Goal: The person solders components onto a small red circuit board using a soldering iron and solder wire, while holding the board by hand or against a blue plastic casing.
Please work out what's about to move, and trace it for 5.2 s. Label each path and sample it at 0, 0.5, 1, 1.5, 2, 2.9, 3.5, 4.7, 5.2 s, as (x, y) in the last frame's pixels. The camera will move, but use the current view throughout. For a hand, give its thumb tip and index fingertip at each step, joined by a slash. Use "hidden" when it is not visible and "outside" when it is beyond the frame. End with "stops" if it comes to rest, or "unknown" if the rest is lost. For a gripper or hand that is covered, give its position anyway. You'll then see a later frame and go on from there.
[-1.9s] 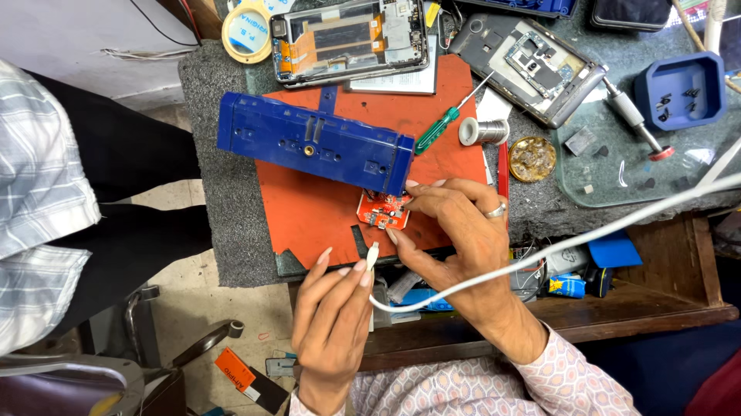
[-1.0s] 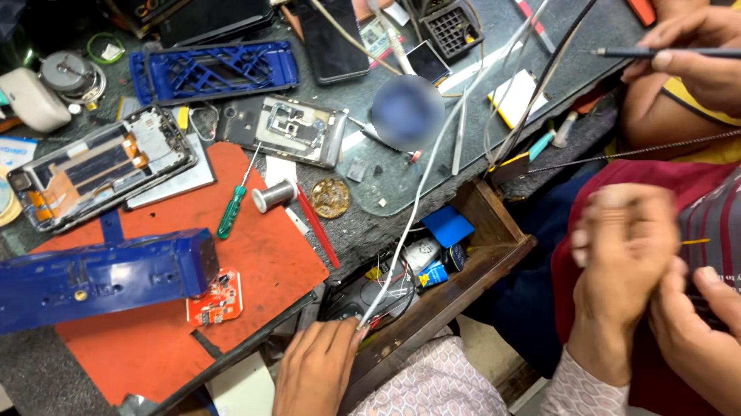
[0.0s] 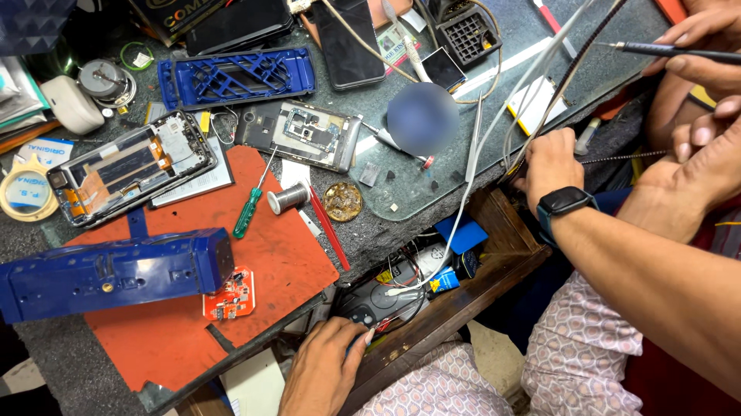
black soldering iron: (677, 51) (677, 51) (598, 63) (537, 73) (339, 304) (300, 361) (288, 357) (277, 353) (275, 353)
small red circuit board: (229, 295) (229, 295) (229, 295) (229, 295) (234, 298) (238, 304) (241, 304) (237, 305) (235, 305)
left hand: (364, 339)/(363, 325) (361, 342)/(361, 332) (359, 355)/(352, 351) (198, 376)/(175, 368) (205, 346)/(190, 331) (207, 346)/(192, 321) (220, 340)/(210, 327) (228, 335)/(210, 324) (231, 333)/(212, 328)
right hand: (520, 184)/(530, 155) (555, 176)/(549, 171) (496, 194)/(492, 181) (579, 176)/(570, 172) (371, 297)/(363, 266) (308, 339)/(308, 320) (296, 340)/(307, 326) (291, 343)/(295, 330) (290, 344)/(295, 329)

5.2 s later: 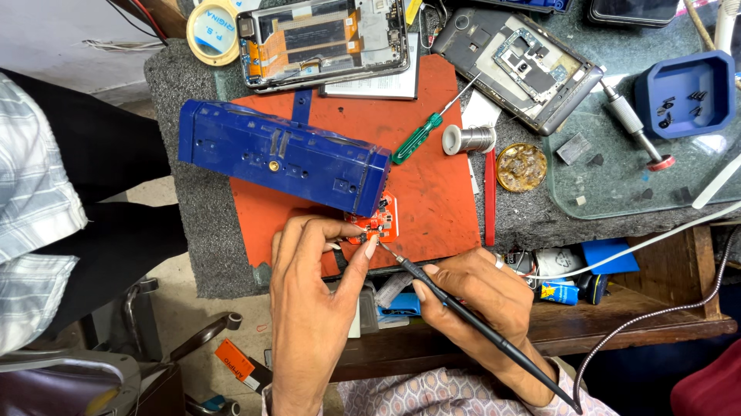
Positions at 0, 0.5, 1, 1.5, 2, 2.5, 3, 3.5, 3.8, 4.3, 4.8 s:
black soldering iron: (472, 320) (472, 320) (473, 321) (473, 320) (471, 319) (470, 317) (484, 321) (610, 225) (540, 174) (509, 320) (519, 294)
solder wire spool: (469, 140) (469, 140) (469, 140) (469, 140) (469, 140) (469, 140) (469, 140) (469, 140) (478, 144) (412, 316) (388, 323)
left hand: (371, 247)/(354, 233) (370, 248)/(353, 235) (370, 249)/(353, 239) (368, 249)/(351, 242) (368, 251)/(353, 245) (369, 250)/(353, 246) (369, 248)/(352, 245) (345, 267)/(327, 264) (396, 305)/(381, 300) (411, 324)/(410, 276) (394, 326)/(392, 299)
right hand: (419, 284)/(434, 274) (419, 284)/(434, 275) (420, 285)/(433, 275) (422, 284)/(435, 274) (419, 284)/(434, 277) (419, 281)/(434, 274) (428, 283)/(445, 278) (570, 178)/(585, 156) (482, 154)/(525, 112) (426, 345)/(482, 302) (460, 286)/(491, 269)

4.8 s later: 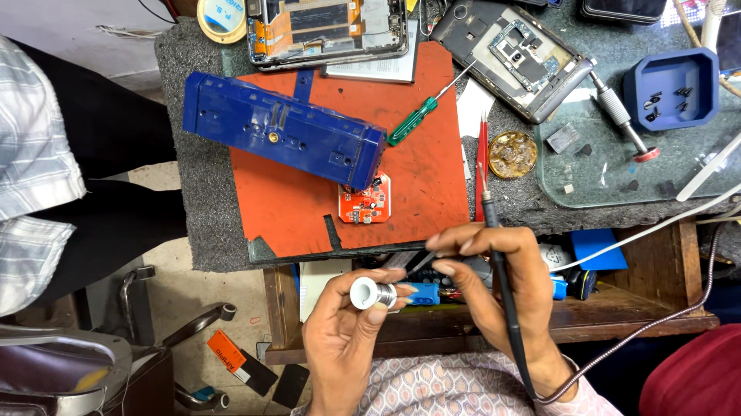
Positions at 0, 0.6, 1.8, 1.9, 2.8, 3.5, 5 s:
black soldering iron: (500, 272) (495, 274) (470, 291) (469, 291) (462, 290) (459, 289) (470, 284)
solder wire spool: (374, 294) (351, 324) (370, 301) stops
left hand: (380, 299)/(380, 276) (392, 288)/(378, 281) (376, 255)/(362, 262) stops
right hand: (445, 265)/(475, 247) (449, 247)/(448, 238) (417, 254)/(428, 245) (415, 254)/(427, 248) (403, 252)/(419, 252) (404, 253)/(422, 254) (422, 247)/(437, 248)

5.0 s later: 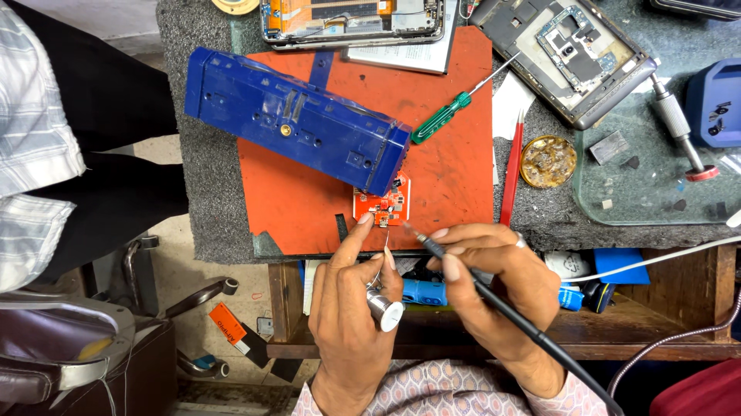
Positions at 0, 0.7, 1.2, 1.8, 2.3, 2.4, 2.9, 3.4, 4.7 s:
black soldering iron: (498, 303) (478, 263) (456, 251) (455, 251) (455, 240) (461, 232) (443, 198) (472, 194) (481, 221)
solder wire spool: (384, 311) (337, 316) (332, 319) (291, 219) (287, 176) (292, 176) (297, 243) (308, 246) (327, 236)
small red circuit board: (382, 202) (383, 201) (383, 202) (376, 202) (376, 165) (376, 165) (377, 163) (386, 168) (384, 162)
long blue plastic casing: (296, 120) (296, 120) (296, 120) (285, 107) (272, 94) (274, 95) (268, 108) stops
left hand: (390, 259)/(376, 263) (365, 265)/(344, 271) (365, 270)/(343, 273) (310, 170)/(282, 126) (299, 133)/(276, 113) (303, 132)/(279, 115) (317, 181)/(298, 176) (335, 191)/(319, 184) (347, 212)/(351, 185)
right hand: (445, 257)/(462, 259) (417, 243)/(442, 218) (401, 229)/(425, 202) (392, 229)/(427, 199) (399, 221)/(427, 191) (397, 219)/(430, 186) (380, 191)/(419, 152) (396, 199)/(441, 149) (423, 200)/(448, 174)

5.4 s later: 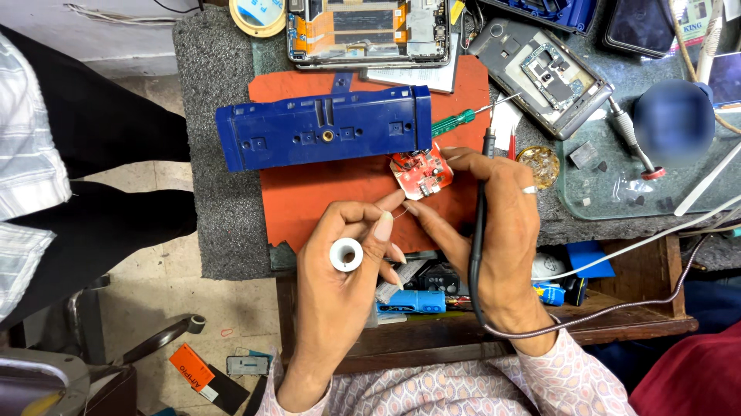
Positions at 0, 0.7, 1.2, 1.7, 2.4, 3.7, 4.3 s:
black soldering iron: (482, 199) (501, 192) (502, 204) (500, 195) (506, 191) (500, 298) (482, 297)
solder wire spool: (346, 254) (358, 237) (343, 230) (367, 223) (402, 220) hidden hidden
small red circuit board: (421, 172) (435, 169) (424, 176) (430, 172) (441, 161) (437, 164) (438, 157)
left hand: (385, 222)/(386, 219) (389, 202)/(384, 199) (378, 196)/(370, 193) (395, 191)/(388, 180) (424, 189)/(422, 173) (410, 193)/(415, 186) (414, 191)/(415, 187)
right hand: (414, 203)/(457, 161) (424, 201)/(479, 157) (424, 210)/(469, 162) (441, 202)/(468, 158) (445, 197)/(476, 156) (469, 248)/(481, 234) (446, 237)/(464, 225)

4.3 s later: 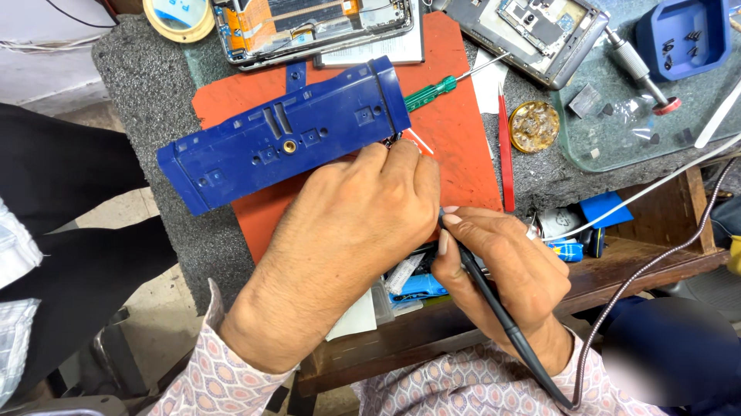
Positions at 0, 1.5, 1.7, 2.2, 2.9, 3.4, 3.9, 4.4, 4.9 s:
black soldering iron: (486, 291) (480, 296) (479, 296) (479, 297) (476, 296) (478, 298) (476, 298) (479, 300) (538, 271)
small red circuit board: (412, 146) (413, 147) (413, 147) (413, 146) (412, 146) (412, 146) (413, 148) (412, 148) (399, 156)
left hand: (393, 188)/(394, 185) (399, 191)/(399, 184) (399, 195)/(399, 186) (403, 195)/(400, 186) (404, 196)/(400, 188) (402, 194)/(400, 187) (404, 199)/(399, 191) (403, 198)/(400, 190) (382, 212)/(394, 176)
right hand: (438, 231)/(454, 216) (435, 227)/(449, 216) (437, 229)/(451, 219) (437, 228)/(450, 217) (432, 228)/(446, 218) (436, 232)/(450, 221) (430, 229)/(447, 217) (431, 229)/(448, 217) (507, 219)/(521, 201)

